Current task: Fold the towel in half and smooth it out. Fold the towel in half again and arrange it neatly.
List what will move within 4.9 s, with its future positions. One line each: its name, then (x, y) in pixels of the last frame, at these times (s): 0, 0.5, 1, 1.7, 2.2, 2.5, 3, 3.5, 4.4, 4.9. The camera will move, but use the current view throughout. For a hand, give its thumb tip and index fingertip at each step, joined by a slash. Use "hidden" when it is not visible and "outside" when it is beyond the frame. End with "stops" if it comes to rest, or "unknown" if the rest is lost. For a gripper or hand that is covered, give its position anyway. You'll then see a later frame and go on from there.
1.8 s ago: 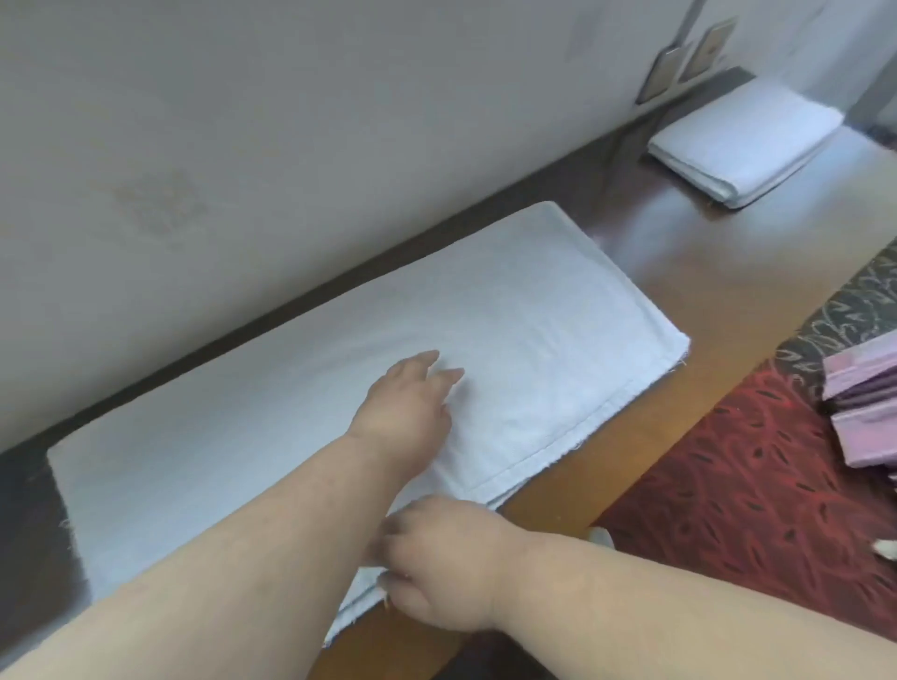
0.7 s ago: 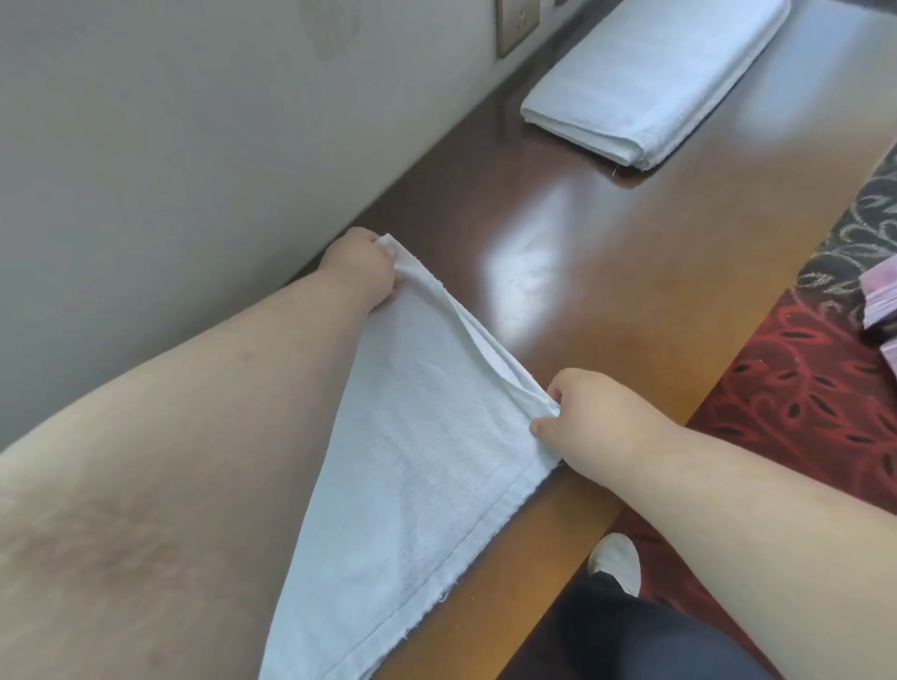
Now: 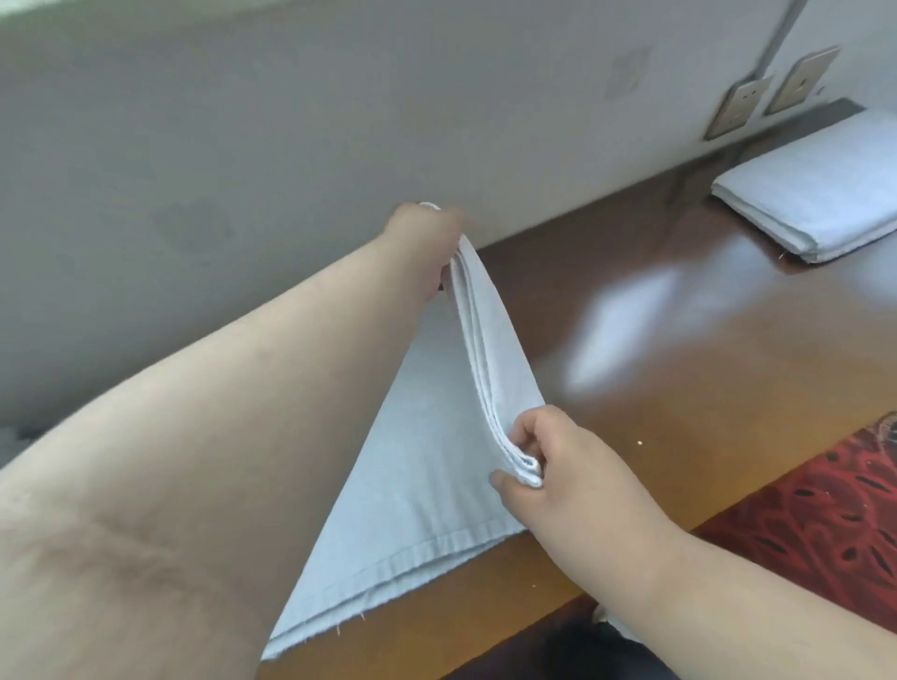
white towel: (421, 456) (147, 503) (249, 486) (298, 485) (335, 448) (331, 454) (331, 454) (331, 454) (331, 454) (337, 460)
right hand: (490, 469)/(513, 449) (101, 679)/(124, 664) outside/(74, 671) (311, 426)/(308, 383) (404, 500)/(426, 472) (407, 526)/(404, 448) (398, 548)/(393, 464) (401, 421)/(398, 366) (439, 572)/(435, 483) (543, 527)/(505, 513)

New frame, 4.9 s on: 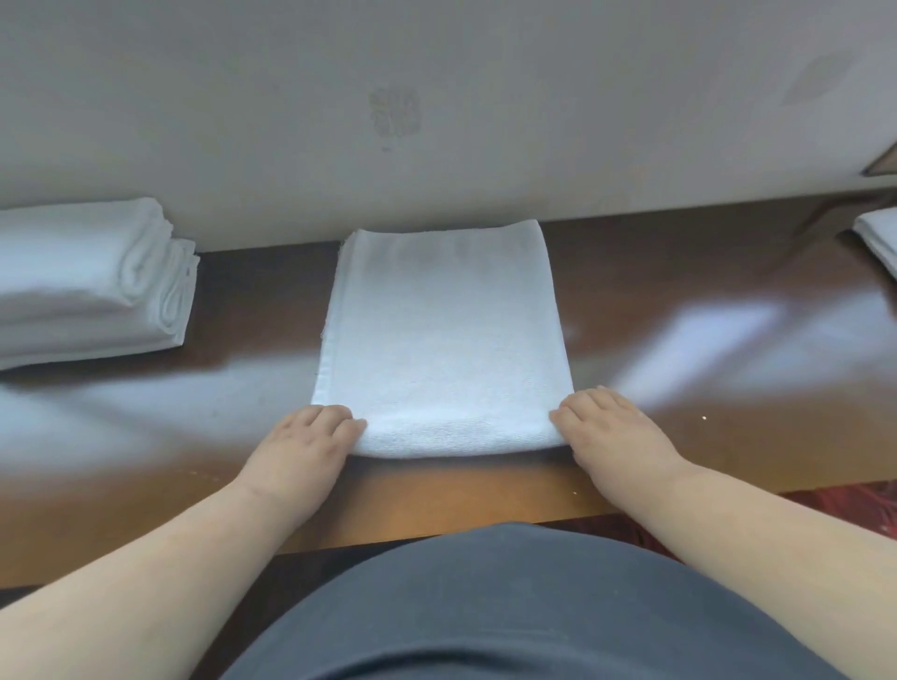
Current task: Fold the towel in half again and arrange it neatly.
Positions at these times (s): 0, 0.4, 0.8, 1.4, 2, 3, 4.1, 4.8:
white towel: (446, 341) (462, 377) (460, 326) (453, 297) (454, 302) (460, 312) (148, 152) outside
left hand: (309, 482)/(343, 437) (338, 489)/(364, 460) (326, 303)/(314, 295) (355, 290)/(347, 295) (366, 261)/(320, 221) (382, 290)/(331, 272) outside outside
right hand: (603, 451)/(572, 430) (622, 480)/(599, 466) (601, 296)/(584, 293) (560, 223)/(556, 233) (521, 236)/(541, 205) (545, 272)/(580, 261) (310, 116)/(321, 159) outside

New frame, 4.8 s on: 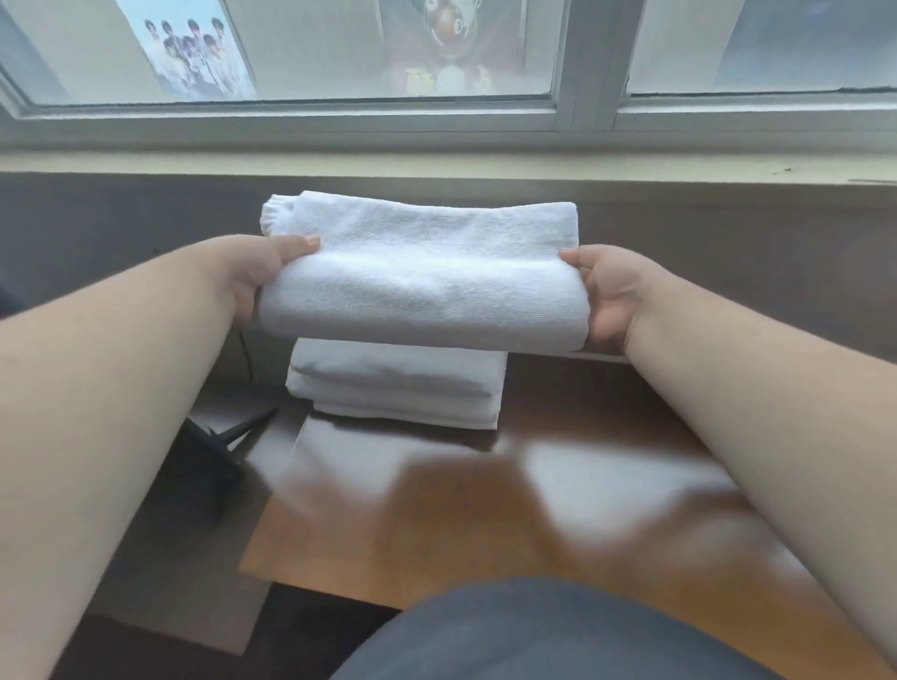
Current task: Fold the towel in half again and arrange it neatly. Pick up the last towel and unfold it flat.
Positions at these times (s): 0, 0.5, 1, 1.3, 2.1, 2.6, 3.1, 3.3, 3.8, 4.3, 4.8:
white towel: (425, 273) (396, 296) (395, 322) (411, 322) stops
left hand: (325, 246)/(319, 270) (332, 273)/(320, 279) (337, 287)/(321, 304) (337, 283)/(313, 261) (392, 307)/(405, 276) (689, 339)/(706, 282) outside outside outside outside outside
right hand: (559, 261)/(533, 271) (494, 301)/(483, 307) (483, 319)/(485, 322) (480, 305)/(504, 287) (441, 298)/(478, 279) (893, 372)/outside outside unknown

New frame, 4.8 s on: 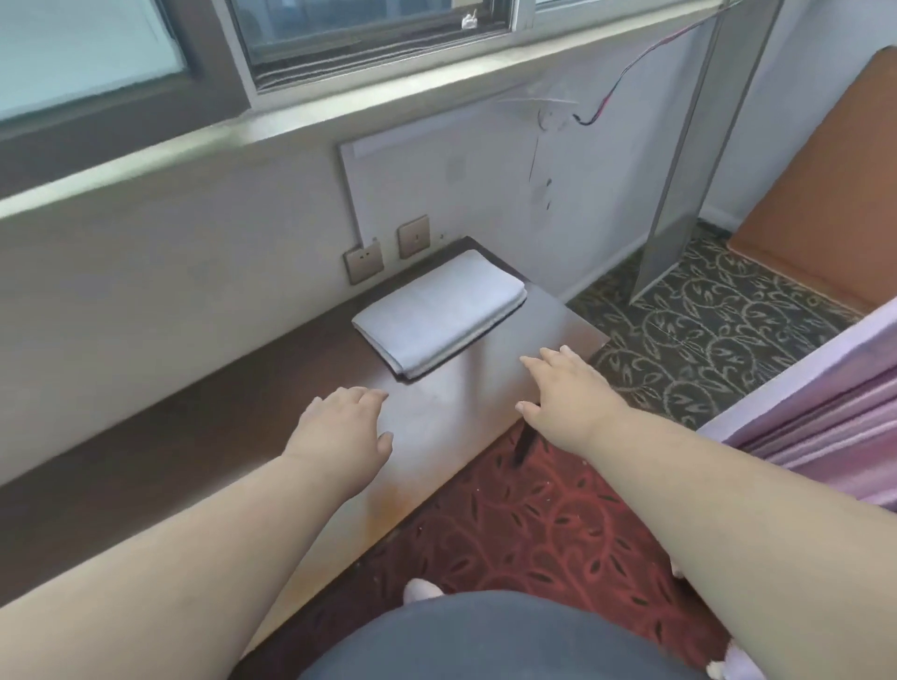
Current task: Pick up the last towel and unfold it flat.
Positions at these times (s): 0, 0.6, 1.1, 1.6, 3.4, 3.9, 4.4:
white towel: (440, 311) (440, 311) (440, 311) (432, 289) hidden outside hidden
left hand: (388, 427)/(383, 386) (433, 341)/(431, 317) (455, 340)/(441, 320) (430, 314)/(421, 301) unknown
right hand: (519, 400)/(526, 351) (505, 321)/(495, 289) (497, 325)/(475, 300) (504, 282)/(477, 286) unknown

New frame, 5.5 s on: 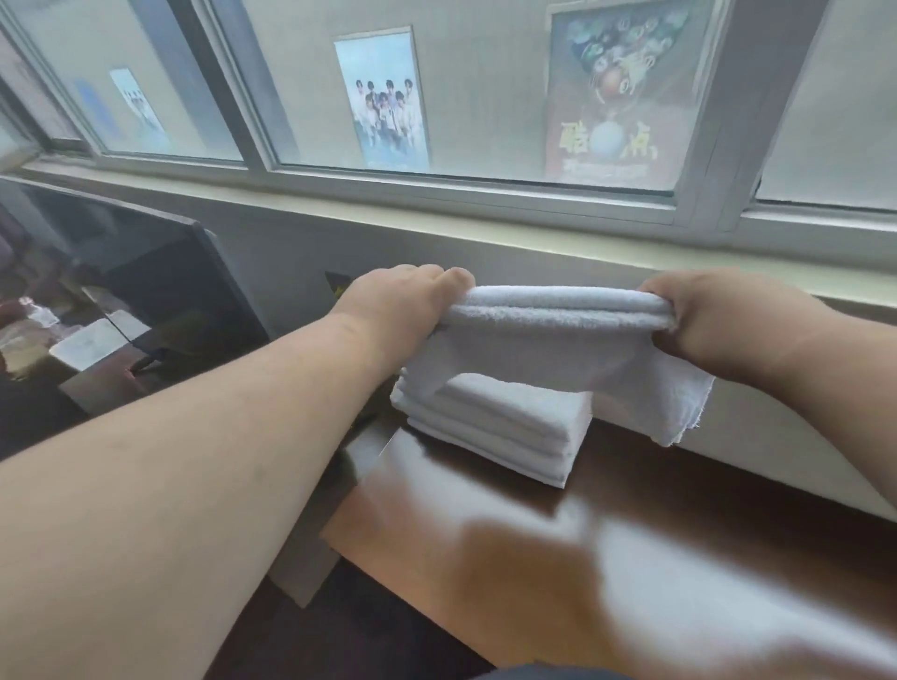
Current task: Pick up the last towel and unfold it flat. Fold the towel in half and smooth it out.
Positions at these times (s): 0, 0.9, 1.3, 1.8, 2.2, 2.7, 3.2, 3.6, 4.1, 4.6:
white towel: (554, 341) (501, 286) (495, 315) (474, 344) (487, 349) (494, 350) (491, 352) (487, 348) stops
left hand: (429, 311)/(459, 281) (425, 254)/(464, 239) (422, 293)/(455, 282) (517, 394)/(531, 357) (521, 388)/(528, 362) (507, 388)/(534, 372) (461, 394)/(503, 372) (428, 348)/(448, 331) (400, 309)/(425, 329) (427, 313)/(436, 312)
right hand: (662, 329)/(656, 327) (575, 286)/(565, 282) (561, 317)/(555, 302) (536, 391)/(554, 360) (608, 373)/(566, 367) (576, 366)/(569, 371) (492, 335)/(494, 325) (424, 376)/(448, 332) (452, 362)/(453, 328) (419, 367)/(422, 305)

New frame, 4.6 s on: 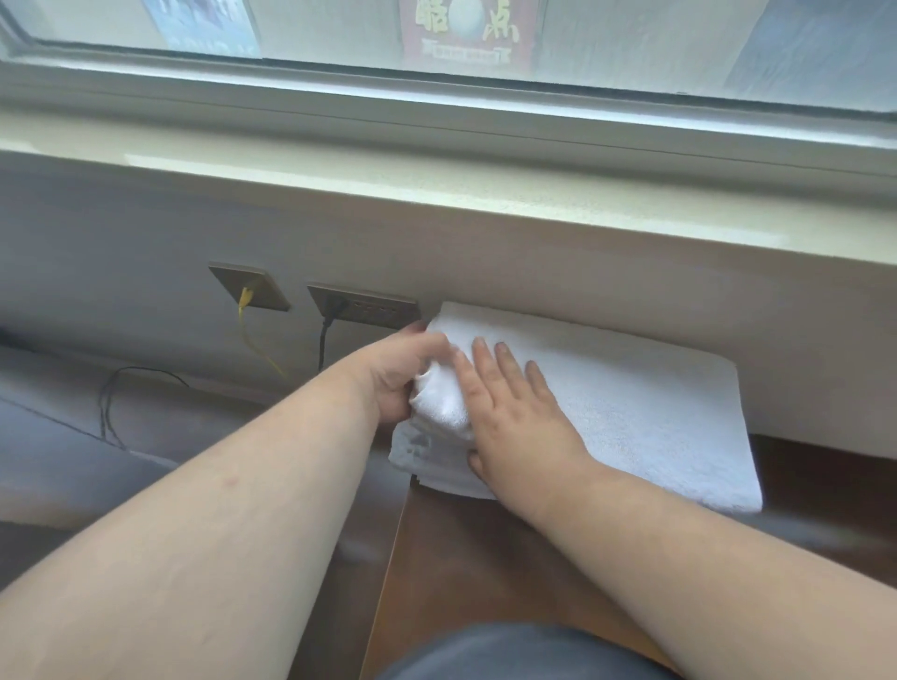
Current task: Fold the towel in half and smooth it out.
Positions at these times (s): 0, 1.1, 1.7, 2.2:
white towel: (582, 407) (567, 397) (564, 393) (570, 403)
left hand: (461, 350)/(470, 340) (556, 396)/(566, 359) (559, 476)/(587, 398) (576, 448)/(568, 379)
right hand: (469, 445)/(464, 346) (633, 403)/(643, 361) (705, 397)/(712, 414) (613, 413)/(618, 367)

